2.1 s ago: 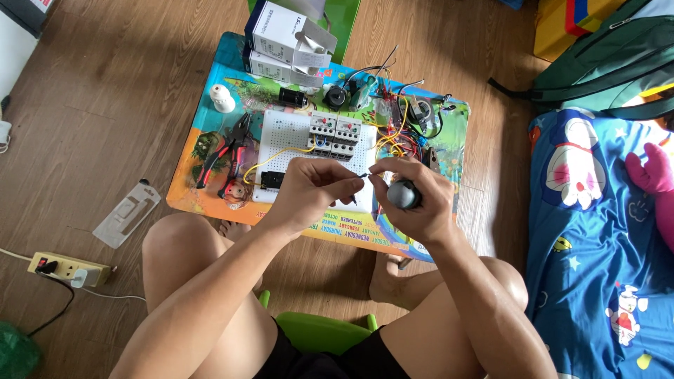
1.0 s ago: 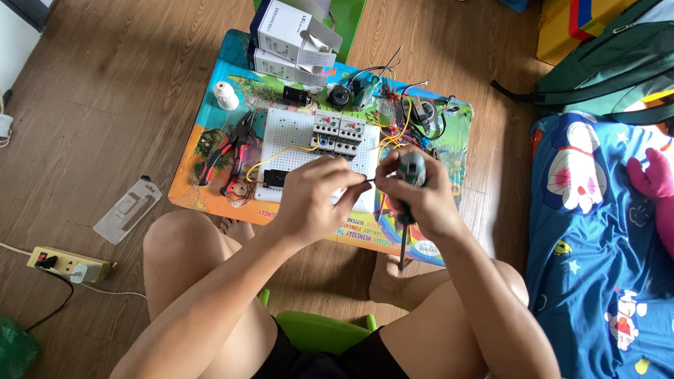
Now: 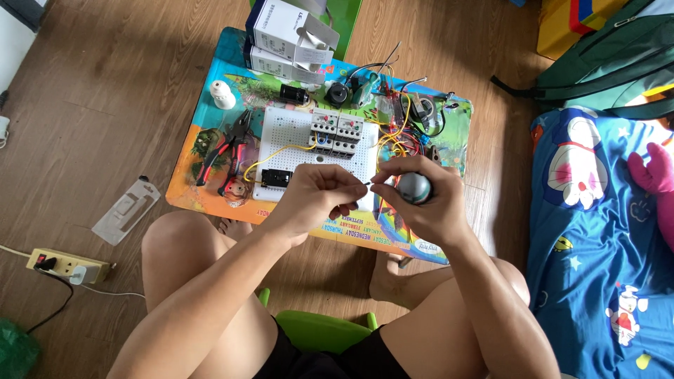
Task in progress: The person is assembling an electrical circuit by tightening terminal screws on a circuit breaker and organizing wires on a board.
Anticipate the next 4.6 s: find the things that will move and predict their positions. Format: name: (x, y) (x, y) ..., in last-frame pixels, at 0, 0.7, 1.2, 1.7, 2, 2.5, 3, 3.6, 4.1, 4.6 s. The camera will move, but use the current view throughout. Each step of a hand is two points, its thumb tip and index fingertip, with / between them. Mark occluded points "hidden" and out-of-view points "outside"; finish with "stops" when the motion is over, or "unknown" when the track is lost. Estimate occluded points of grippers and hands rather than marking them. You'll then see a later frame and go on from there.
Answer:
green and grey screwdriver: (414, 188) (407, 200) (388, 201) (394, 200) (395, 201) (409, 191) (401, 213) (402, 211) (399, 213) (407, 199)
short blue wire: (365, 183) (344, 169) (346, 173) (349, 173) (350, 173) (360, 185) (360, 197) (363, 195) (363, 199) (362, 200)
left hand: (360, 192)/(362, 193) (344, 166)/(340, 169) (350, 170)/(342, 168) (353, 170)/(344, 169) (358, 173)/(353, 177) (362, 183)/(363, 186) (354, 190)/(357, 214) (357, 194)/(363, 217) (360, 192)/(363, 216) (362, 205)/(365, 211)
right hand: (372, 187)/(379, 167) (371, 182)/(372, 173) (358, 185)/(371, 193) (361, 185)/(377, 191) (363, 182)/(375, 191) (369, 185)/(384, 188) (372, 198)/(382, 204) (376, 190)/(383, 201) (377, 196)/(382, 205) (376, 204)/(384, 198)

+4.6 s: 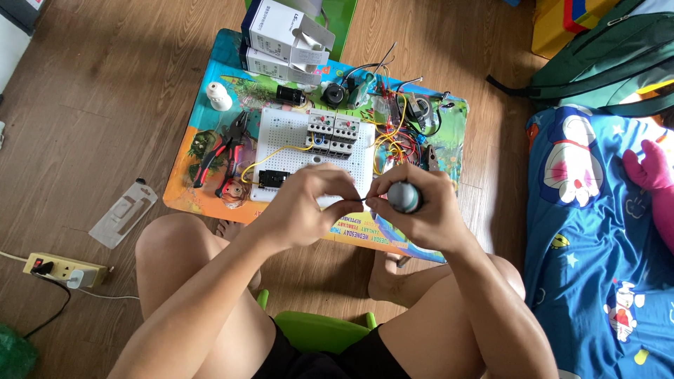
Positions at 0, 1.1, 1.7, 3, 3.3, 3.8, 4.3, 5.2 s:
green and grey screwdriver: (403, 197) (393, 195) (394, 193) (413, 144) (422, 141) (391, 158) (393, 154) (441, 104)
short blue wire: (359, 199) (347, 194) (353, 197) (318, 142) (316, 143) (347, 157) (356, 159) hidden
left hand: (359, 204)/(362, 209) (357, 197)/(355, 199) (358, 202)/(355, 206) (323, 144)/(320, 143) (320, 147)/(319, 144) (348, 158)/(345, 157) (354, 167)/(353, 164) (338, 156)/(340, 150)
right hand: (373, 202)/(380, 196) (370, 197)/(364, 184) (366, 198)/(367, 179) (383, 141)/(401, 126) (395, 138)/(409, 124) (368, 166)/(369, 142) (367, 162)/(371, 144) (459, 74)/(463, 71)

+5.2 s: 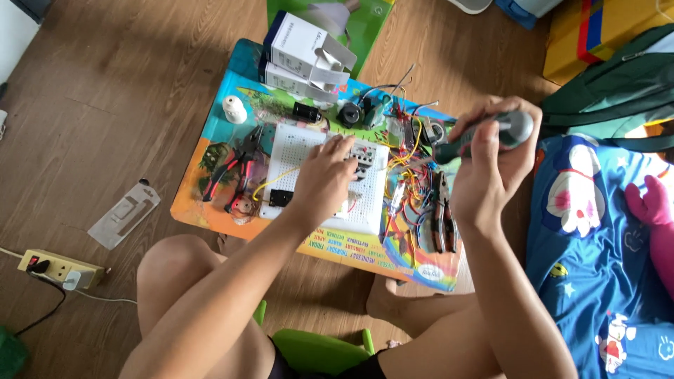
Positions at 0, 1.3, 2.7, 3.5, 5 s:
green and grey screwdriver: (469, 142) (414, 108) (412, 102) (417, 103) (410, 108)
right hand: (491, 116)/(493, 111) (409, 116)/(423, 79) (429, 89)/(437, 62) (439, 100)/(440, 72) (416, 105)/(434, 73)

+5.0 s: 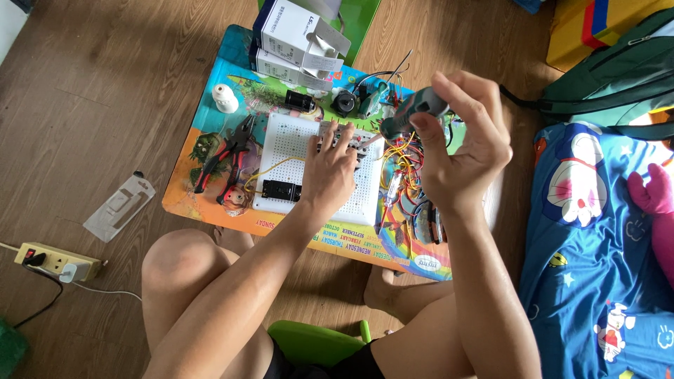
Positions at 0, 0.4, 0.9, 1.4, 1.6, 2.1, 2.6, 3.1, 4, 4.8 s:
right hand: (412, 112)/(430, 81) (406, 113)/(421, 88) (433, 106)/(424, 81) (427, 107)/(463, 53) (431, 109)/(436, 69) (421, 110)/(445, 72) (427, 111)/(430, 73) (417, 108)/(439, 76) (429, 110)/(443, 83) (388, 115)/(431, 78)

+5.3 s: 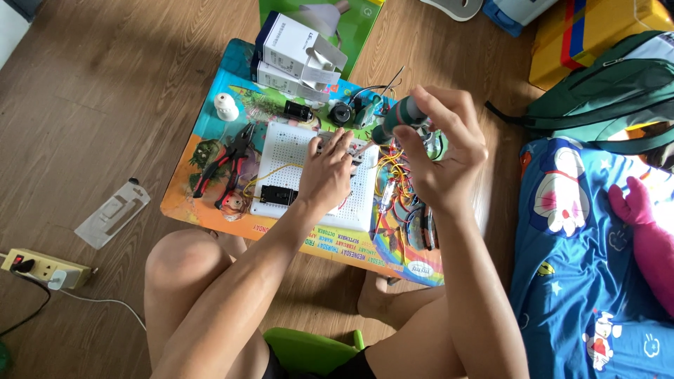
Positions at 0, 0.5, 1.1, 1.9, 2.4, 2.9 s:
right hand: (392, 123)/(416, 87) (393, 128)/(408, 86) (416, 128)/(420, 86) (414, 127)/(425, 90) (387, 115)/(424, 83) (399, 116)/(425, 88)

